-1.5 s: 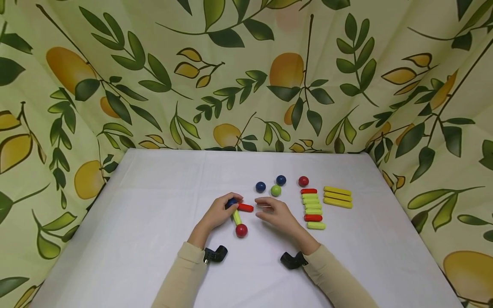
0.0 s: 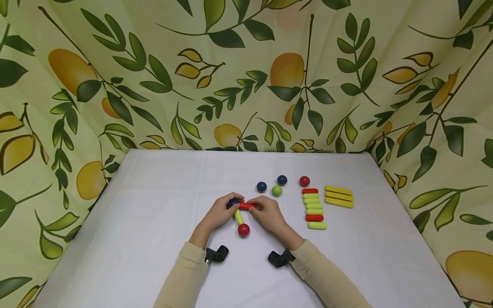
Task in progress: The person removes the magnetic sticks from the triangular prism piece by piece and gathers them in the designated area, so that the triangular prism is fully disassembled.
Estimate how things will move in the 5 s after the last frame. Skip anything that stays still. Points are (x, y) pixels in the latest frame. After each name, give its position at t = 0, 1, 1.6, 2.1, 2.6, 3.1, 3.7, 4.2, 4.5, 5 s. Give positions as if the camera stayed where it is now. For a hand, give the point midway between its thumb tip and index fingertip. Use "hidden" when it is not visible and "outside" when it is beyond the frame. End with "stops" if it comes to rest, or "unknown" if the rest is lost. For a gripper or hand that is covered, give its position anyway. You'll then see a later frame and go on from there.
short red magnetic stick: (247, 206) (288, 218) (317, 231) stops
red magnetic ball: (243, 230) (243, 230) (243, 230) (245, 230) (255, 225) (261, 217) (262, 212) (262, 211) (263, 211) (274, 204)
short light green magnetic stick: (239, 217) (239, 217) (239, 217) (240, 218) (245, 215) (249, 213) (248, 211) stops
right hand: (252, 207) (293, 222) (323, 234) (325, 235) (326, 232) (296, 220) (260, 212) (260, 213) (261, 212) (273, 204)

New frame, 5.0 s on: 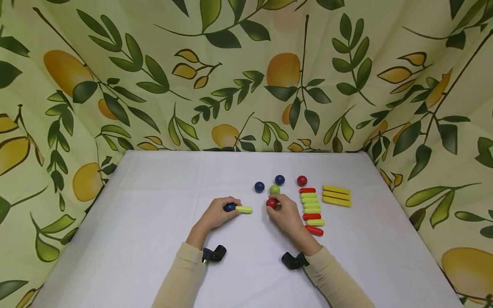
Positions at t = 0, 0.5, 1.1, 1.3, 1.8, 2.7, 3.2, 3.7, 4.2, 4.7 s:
red magnetic ball: (272, 204) (287, 193) stops
short light green magnetic stick: (243, 210) (244, 209) (244, 209) (244, 209) (244, 209) (247, 207) (259, 202) (288, 216) (314, 236) (315, 235)
right hand: (270, 204) (287, 192) (287, 190) (288, 189) (258, 203) (251, 210) (263, 204) (293, 218) (320, 238) (325, 238)

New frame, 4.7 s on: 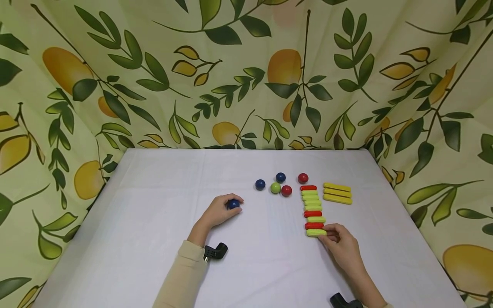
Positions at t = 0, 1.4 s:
dark blue magnetic ball: (233, 204) (239, 184)
left hand: (244, 207) (249, 185)
right hand: (326, 235) (271, 246)

